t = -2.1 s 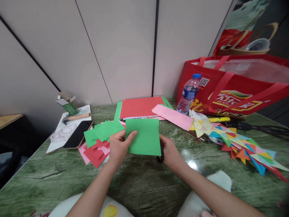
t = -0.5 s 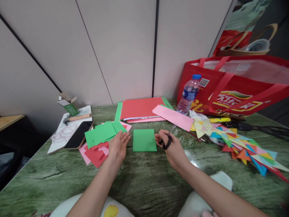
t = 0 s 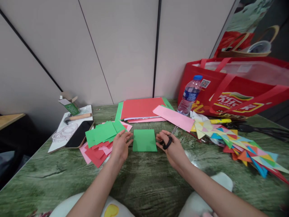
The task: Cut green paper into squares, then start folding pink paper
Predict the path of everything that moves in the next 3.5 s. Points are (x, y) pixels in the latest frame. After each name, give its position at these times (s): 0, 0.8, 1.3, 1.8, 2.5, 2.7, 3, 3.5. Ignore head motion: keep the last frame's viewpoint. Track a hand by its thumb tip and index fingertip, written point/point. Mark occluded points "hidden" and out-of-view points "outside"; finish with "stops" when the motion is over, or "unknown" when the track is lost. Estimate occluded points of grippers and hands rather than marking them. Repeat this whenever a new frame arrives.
black-handled scissors: (170, 139) (169, 139) (168, 139) (167, 140) (166, 144) (169, 140) (170, 137) (170, 136)
creased green paper sheet: (144, 140) (145, 139) (145, 139) (145, 136) (144, 135) (145, 127) (144, 127) (142, 130)
left hand: (129, 133)/(126, 130) (131, 132)/(127, 129) (133, 131)/(130, 128) (144, 137)/(143, 133) (136, 130)/(136, 126) (123, 123)/(132, 121) (131, 132)/(143, 123) (136, 129)/(137, 127)
right hand: (160, 132)/(162, 132) (159, 132)/(162, 132) (159, 133)/(161, 132) (157, 134)/(159, 133) (156, 135)/(154, 137) (158, 134)/(158, 131) stops

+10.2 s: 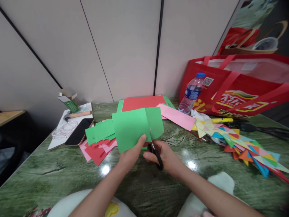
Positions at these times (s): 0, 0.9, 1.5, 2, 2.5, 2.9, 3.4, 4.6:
left hand: (143, 136)/(143, 135) (144, 136)/(145, 137) (144, 136)/(144, 135) (144, 136)/(145, 138) (144, 137)/(145, 137) (147, 138)/(145, 133) (146, 138)/(146, 133) (147, 140)/(148, 139)
right hand: (142, 155)/(145, 150) (143, 154)/(145, 149) (144, 154)/(146, 150) (144, 153)/(146, 150) (143, 153)/(146, 150) (145, 153)/(148, 148) (144, 152)/(149, 148) (145, 150)/(151, 155)

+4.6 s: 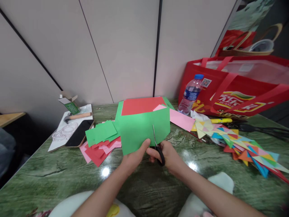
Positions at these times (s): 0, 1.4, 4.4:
black-handled scissors: (157, 147) (166, 136) (152, 153)
creased green paper sheet: (144, 130) (143, 140) (133, 128)
left hand: (147, 141)/(148, 140) (136, 129)/(135, 134) (140, 136)/(137, 137)
right hand: (145, 151)/(151, 156) (158, 133)/(156, 136) (143, 159)/(143, 154)

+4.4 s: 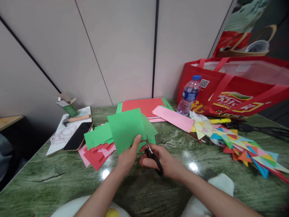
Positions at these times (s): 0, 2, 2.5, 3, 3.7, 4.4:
right hand: (143, 162)/(143, 156) (143, 158)/(144, 156) (142, 158)/(145, 158) (143, 159)/(143, 152) (143, 158)/(146, 153) (143, 155)/(145, 151)

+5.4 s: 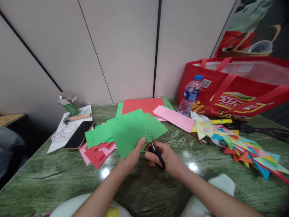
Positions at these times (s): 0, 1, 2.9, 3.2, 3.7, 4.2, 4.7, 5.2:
black-handled scissors: (154, 149) (154, 149) hidden (165, 136) (169, 129) (163, 136) (175, 128) (171, 130)
creased green paper sheet: (136, 130) hidden hidden (150, 131) (146, 142) (138, 127) (150, 133) (144, 132)
green paper square: hidden hidden (115, 124) (103, 130) stops

